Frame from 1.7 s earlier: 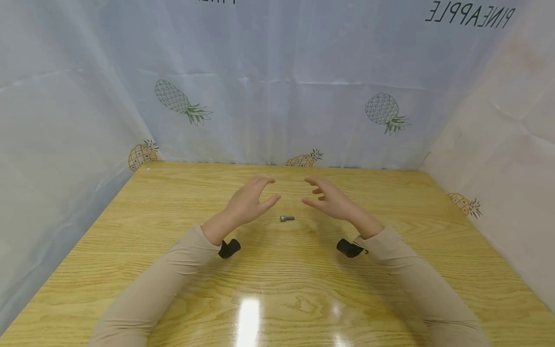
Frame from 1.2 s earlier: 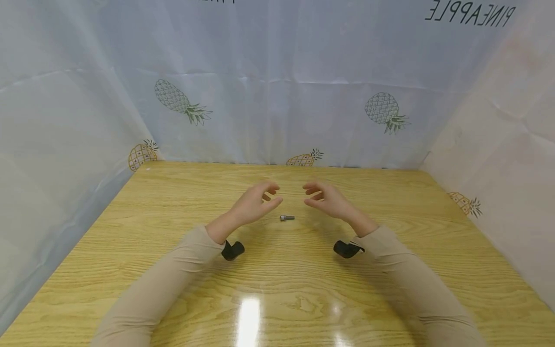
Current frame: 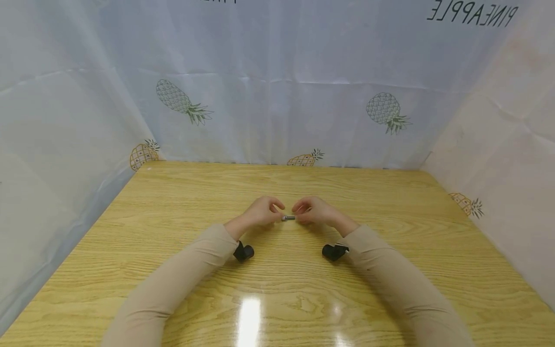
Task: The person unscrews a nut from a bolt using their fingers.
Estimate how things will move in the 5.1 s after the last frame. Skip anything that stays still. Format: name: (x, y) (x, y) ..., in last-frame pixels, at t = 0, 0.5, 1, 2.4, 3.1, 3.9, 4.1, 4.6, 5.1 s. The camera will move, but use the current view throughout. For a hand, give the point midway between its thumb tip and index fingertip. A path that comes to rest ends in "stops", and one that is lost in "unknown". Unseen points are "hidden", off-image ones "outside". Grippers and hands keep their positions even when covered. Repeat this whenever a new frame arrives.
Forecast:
silver metal bolt: (289, 218) (289, 218) (287, 220) (292, 198) (288, 195) (292, 195) (286, 196) stops
small silver hex nut: (285, 219) (286, 218) (285, 220) (289, 198) (288, 195) stops
left hand: (284, 214) (285, 219) (284, 223) (287, 199) (288, 195) stops
right hand: (295, 217) (294, 222) (293, 224) (297, 201) (289, 197) stops

